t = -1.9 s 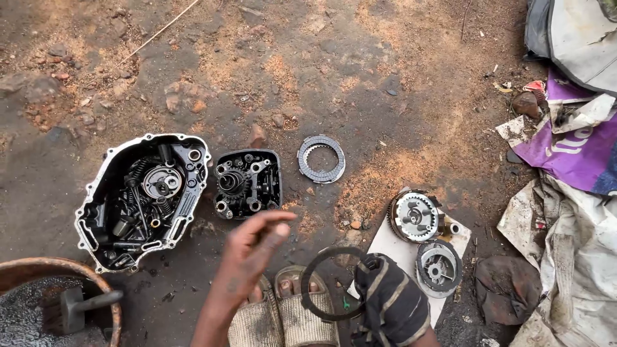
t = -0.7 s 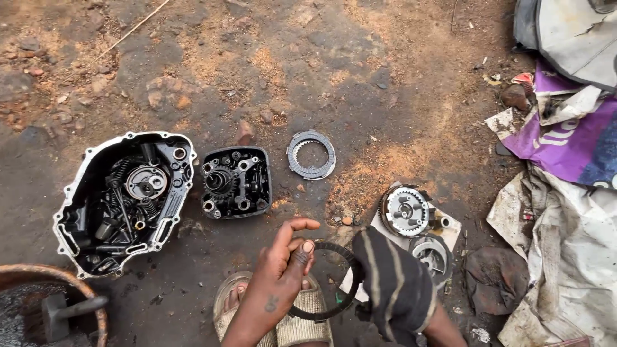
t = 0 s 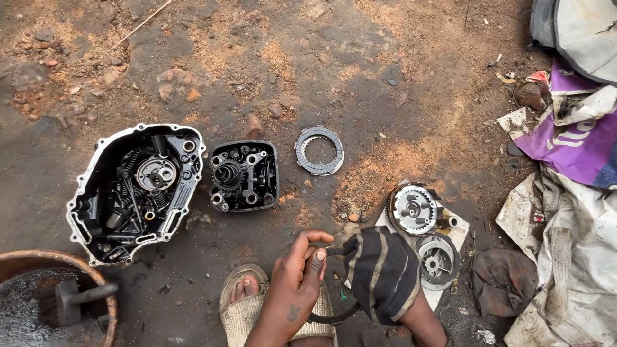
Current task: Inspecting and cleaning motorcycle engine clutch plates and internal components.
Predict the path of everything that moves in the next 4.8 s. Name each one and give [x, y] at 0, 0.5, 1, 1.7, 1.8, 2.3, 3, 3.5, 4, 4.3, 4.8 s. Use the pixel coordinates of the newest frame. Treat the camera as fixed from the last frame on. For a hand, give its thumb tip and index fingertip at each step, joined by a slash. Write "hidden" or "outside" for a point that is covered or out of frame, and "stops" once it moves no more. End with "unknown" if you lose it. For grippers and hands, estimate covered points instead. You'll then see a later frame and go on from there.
black clutch friction plate: [330, 284] [318, 272] [324, 288] [317, 294] [314, 292] [319, 274] [314, 266] [325, 284] [332, 284] [330, 287] [341, 296]
dark striped rag: [382, 273] [390, 275] [382, 289] [376, 286] [374, 284] [380, 269] [369, 270] [370, 278] [373, 271] [390, 276] [389, 273]
left hand: [322, 249]/[328, 239] [288, 247]/[289, 234] [327, 256]/[334, 253] [314, 257]/[322, 262] [315, 258]/[323, 263] [298, 245]/[310, 245] [291, 245]/[302, 245] [316, 248]/[319, 249] [329, 254]/[333, 249] [319, 255]/[327, 249] [340, 264]/[346, 269]
right hand: [359, 277]/[356, 258] [377, 260]/[371, 247] [386, 285]/[383, 265] [363, 292]/[372, 249] [366, 292]/[375, 249] [389, 255]/[380, 246] [373, 263]/[366, 245] [363, 272]/[362, 250] [359, 274]/[366, 250] [398, 258]/[390, 254] [389, 266]/[388, 256]

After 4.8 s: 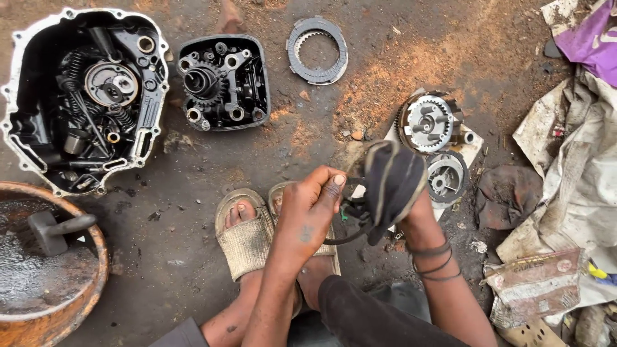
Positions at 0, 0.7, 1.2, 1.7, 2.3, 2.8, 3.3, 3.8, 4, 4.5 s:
black clutch friction plate: [339, 210] [342, 209] [331, 175] [353, 193] [295, 212] [310, 233] [276, 234] [301, 240] [307, 239] [314, 257]
dark striped rag: [392, 185] [391, 207] [383, 220] [388, 232] [389, 253] [379, 231] [345, 249] [319, 261] [326, 259] [357, 224]
left hand: [343, 180]/[349, 184] [324, 174]/[333, 175] [289, 165]/[300, 161] [309, 166]/[318, 167] [314, 153]/[319, 198] [303, 162]/[332, 204] [267, 162]/[294, 203] [295, 176]/[315, 208] [305, 180]/[327, 191] [270, 178]/[291, 175]
right hand: [393, 178]/[394, 167] [385, 208]/[393, 179] [378, 210]/[376, 185] [384, 228]/[381, 204] [369, 227]/[370, 210] [359, 230]/[365, 217] [339, 273]/[339, 262] [319, 295]/[325, 282] [318, 288]/[320, 273] [357, 249]/[357, 226]

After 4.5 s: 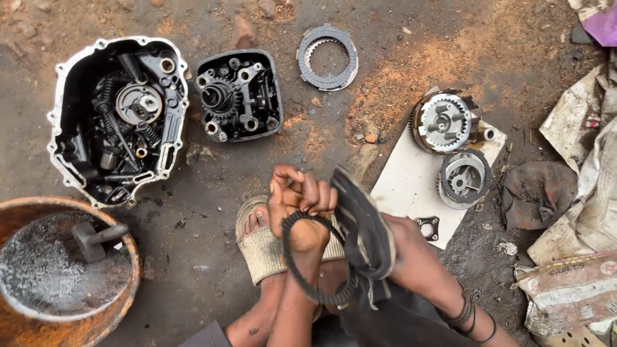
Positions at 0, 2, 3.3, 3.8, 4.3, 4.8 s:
black clutch friction plate: [320, 256] hidden [454, 181] stops
black clutch friction plate: hidden [383, 37] [368, 200] [281, 159] [319, 199] [295, 191]
dark striped rag: [363, 227] [457, 197] [377, 193] [429, 195] [379, 185] [359, 203]
left hand: [278, 182]/[298, 179] [356, 23]/outside [368, 174]/[364, 153] [261, 106]/[253, 94] [324, 152]/[324, 133] [274, 141]/[272, 126]
right hand: [364, 251]/[364, 228] [487, 204]/[478, 195] [374, 191]/[366, 169] [436, 183]/[435, 174] [373, 164]/[360, 158] [355, 184]/[348, 183]

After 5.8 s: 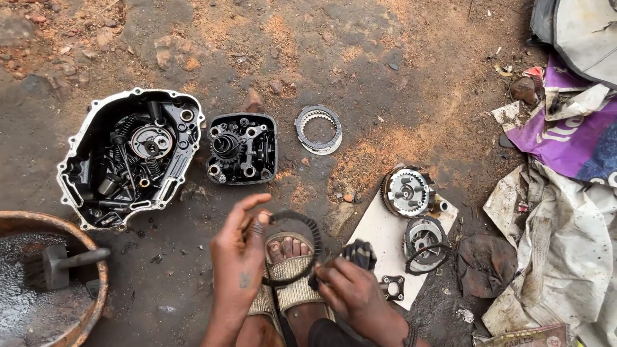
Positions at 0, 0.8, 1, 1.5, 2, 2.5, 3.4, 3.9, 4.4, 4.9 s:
black clutch friction plate: [285, 248] [291, 242] [297, 242] [310, 248] [305, 246] [301, 242] [297, 250] [282, 244] [290, 250] [274, 238]
dark striped rag: [351, 262] [346, 257] [322, 279] [367, 234] [320, 243] [313, 246] [318, 277] [322, 259] [339, 229] [331, 257]
left hand: [269, 220]/[271, 199] [264, 219]/[263, 202] [269, 220]/[270, 205] [283, 220]/[289, 202] [268, 217]/[281, 203] [255, 240]/[297, 201] [223, 228]/[295, 193] [214, 224]/[281, 189] [224, 229]/[283, 189] [235, 219]/[259, 181]
right hand: [321, 287]/[318, 271] [315, 275]/[316, 262] [322, 269]/[321, 254] [298, 238]/[298, 224] [306, 242]/[295, 231] [310, 229]/[312, 213] [306, 252]/[297, 237] [287, 302]/[274, 286] [335, 227]/[336, 211] [314, 280]/[307, 267]

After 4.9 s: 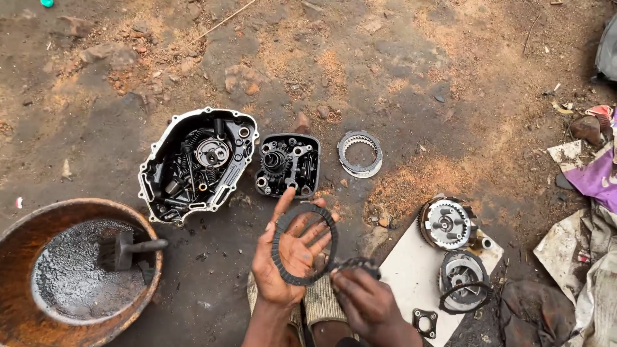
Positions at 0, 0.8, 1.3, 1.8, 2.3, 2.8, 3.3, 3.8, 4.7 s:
black clutch friction plate: [305, 244] [304, 239] [332, 246] [342, 260] [366, 233] [358, 188] [387, 168] [305, 284] [369, 262]
dark striped rag: [358, 271] [347, 261] [339, 253] [347, 302] [371, 300] [351, 256] [360, 215] [311, 308] [358, 319]
left hand: [272, 223]/[296, 190] [251, 219]/[296, 187] [290, 234]/[337, 201] [292, 231]/[339, 206] [267, 221]/[325, 176] [323, 228]/[359, 206] [311, 230]/[366, 210] [288, 218]/[329, 191] [348, 211]/[345, 182]

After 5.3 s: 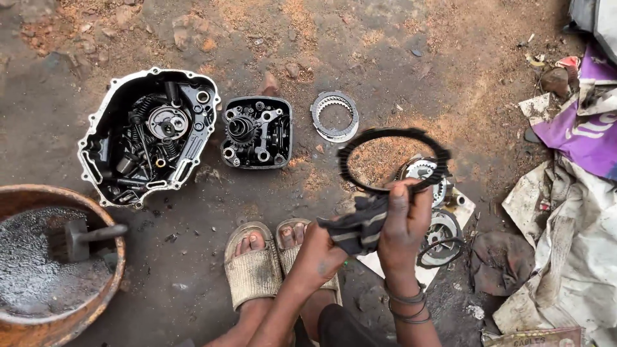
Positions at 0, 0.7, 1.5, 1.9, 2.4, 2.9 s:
black clutch friction plate: [393, 162] [418, 161] [335, 206] [322, 239] [320, 255] [319, 249]
dark striped rag: [357, 224] [376, 214] [375, 259] [377, 267] [375, 274] [375, 249]
left hand: [358, 242]/[365, 228] [368, 246]/[377, 215] [292, 202]/[291, 176] [338, 203]/[341, 197] [293, 212]/[338, 207] [289, 216]/[332, 202]
right hand: [409, 186]/[403, 187] [425, 199]/[415, 199] [363, 212]/[371, 223] [350, 237]/[352, 236] [347, 241]/[342, 241] [356, 220]/[359, 215]

